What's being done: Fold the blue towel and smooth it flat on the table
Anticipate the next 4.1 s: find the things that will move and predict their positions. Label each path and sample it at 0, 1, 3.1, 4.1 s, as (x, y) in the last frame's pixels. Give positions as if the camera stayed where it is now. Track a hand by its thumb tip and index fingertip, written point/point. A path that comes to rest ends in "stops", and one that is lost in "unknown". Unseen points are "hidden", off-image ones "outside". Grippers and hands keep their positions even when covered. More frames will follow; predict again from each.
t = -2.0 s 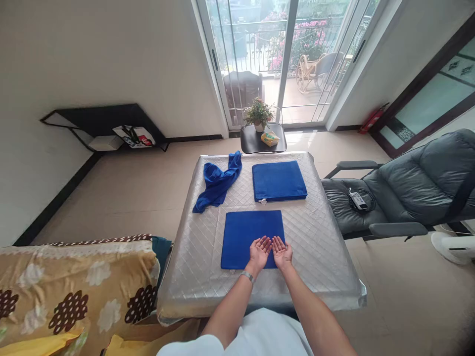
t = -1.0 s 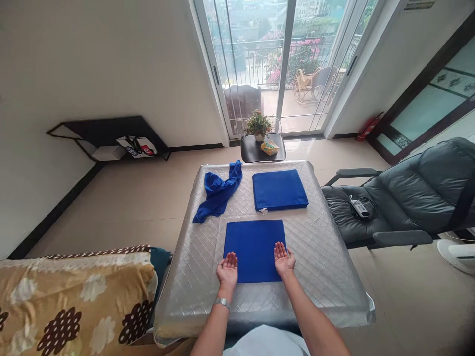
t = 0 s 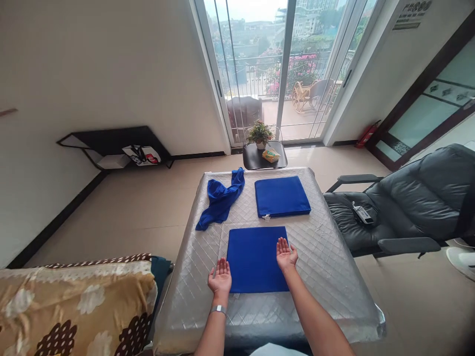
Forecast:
left hand: (217, 268)/(218, 259) (219, 262)/(221, 254) (322, 280)/(321, 286) (270, 252)/(272, 251)
right hand: (289, 247)/(285, 241) (290, 247)/(285, 242) (316, 273)/(313, 267) (293, 253)/(290, 247)

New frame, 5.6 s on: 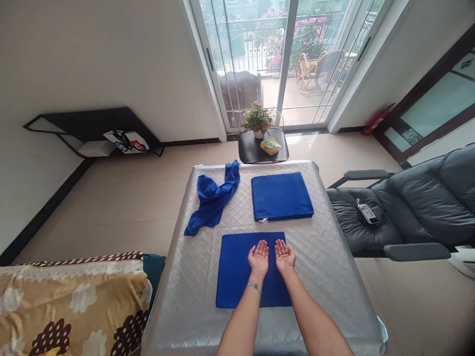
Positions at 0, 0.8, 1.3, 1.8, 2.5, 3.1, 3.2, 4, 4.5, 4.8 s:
left hand: (257, 246)/(260, 241) (270, 243)/(271, 237) (257, 247)/(256, 234) (229, 246)/(222, 236) (271, 286)/(276, 271) (277, 247)/(276, 233) (271, 246)/(271, 233) (233, 246)/(229, 234) stops
right hand: (287, 246)/(283, 241) (286, 240)/(283, 234) (286, 240)/(282, 234) (287, 240)/(283, 234) (307, 274)/(303, 267) (290, 239)/(285, 234) (290, 238)/(285, 233) (283, 240)/(283, 236) (284, 238)/(282, 228) (285, 238)/(282, 228)

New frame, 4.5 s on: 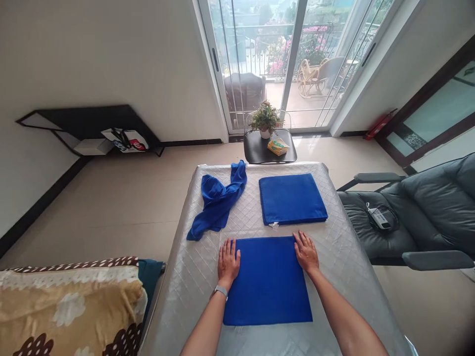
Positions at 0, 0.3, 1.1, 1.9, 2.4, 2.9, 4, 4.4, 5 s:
left hand: (238, 251)/(235, 239) (239, 251)/(235, 238) (290, 247)/(289, 234) (296, 249)/(295, 234) (291, 249)/(282, 234) (247, 249)/(236, 238) (290, 249)/(283, 234) (248, 249)/(238, 237) (248, 249)/(237, 238)

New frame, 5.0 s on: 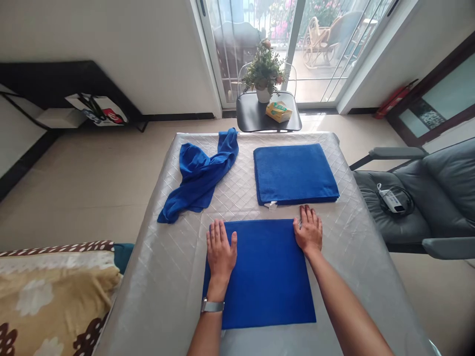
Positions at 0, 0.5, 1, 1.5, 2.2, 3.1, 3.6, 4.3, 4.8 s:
left hand: (234, 233)/(221, 218) (307, 237)/(295, 217) (305, 237)/(295, 217) (269, 242)/(254, 224) (228, 250)/(210, 235) (259, 261)/(245, 242) (223, 275)/(205, 259) (295, 281)/(284, 255) (223, 294)/(208, 277)
right hand: (296, 217)/(301, 205) (294, 217)/(301, 204) (298, 230)/(303, 215) (296, 228)/(303, 214) (299, 241)/(308, 226) (298, 242)/(311, 228) (301, 257)/(315, 241) (301, 262)/(316, 248) (302, 261)/(316, 247)

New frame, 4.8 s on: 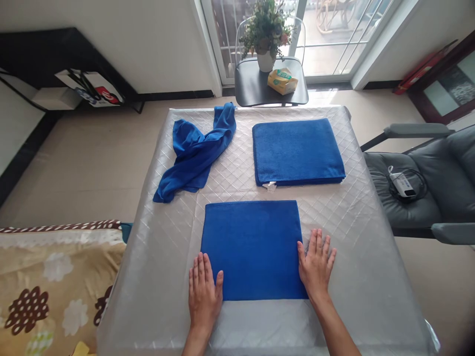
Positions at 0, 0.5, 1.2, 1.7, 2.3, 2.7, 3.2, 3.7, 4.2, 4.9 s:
left hand: (220, 272)/(205, 255) (293, 295)/(285, 265) (242, 291)/(230, 270) (245, 291)/(231, 270) (306, 282)/(297, 253) (267, 278)/(258, 256) (221, 283)/(206, 267) (310, 281)/(301, 252) (241, 265)/(231, 245) (223, 267)/(210, 248)
right hand: (301, 244)/(317, 231) (302, 280)/(314, 262) (302, 282)/(312, 263) (288, 276)/(297, 257) (292, 280)/(294, 258) (289, 275)/(297, 256) unknown

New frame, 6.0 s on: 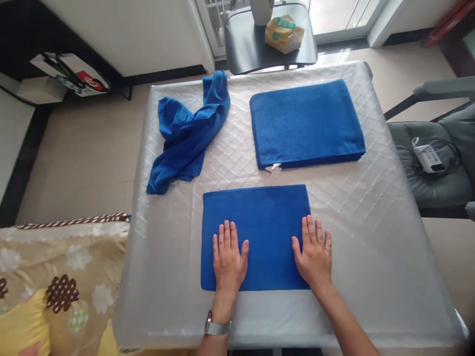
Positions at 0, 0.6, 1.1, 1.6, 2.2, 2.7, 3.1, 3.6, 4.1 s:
left hand: (245, 241)/(232, 223) (224, 248)/(205, 231) (258, 243)/(242, 219) (287, 239)/(276, 216) (217, 248)/(201, 228) (289, 237)/(282, 214) (289, 225)/(278, 203) (221, 233)/(205, 215) (266, 219)/(258, 197)
right hand: (294, 238)/(304, 218) (295, 229)/(303, 208) (296, 225)/(304, 205) (296, 226)/(304, 206) (296, 225)/(302, 204) (296, 216)/(302, 196) (296, 216)/(302, 196) (295, 215)/(300, 195) (294, 204)/(299, 184)

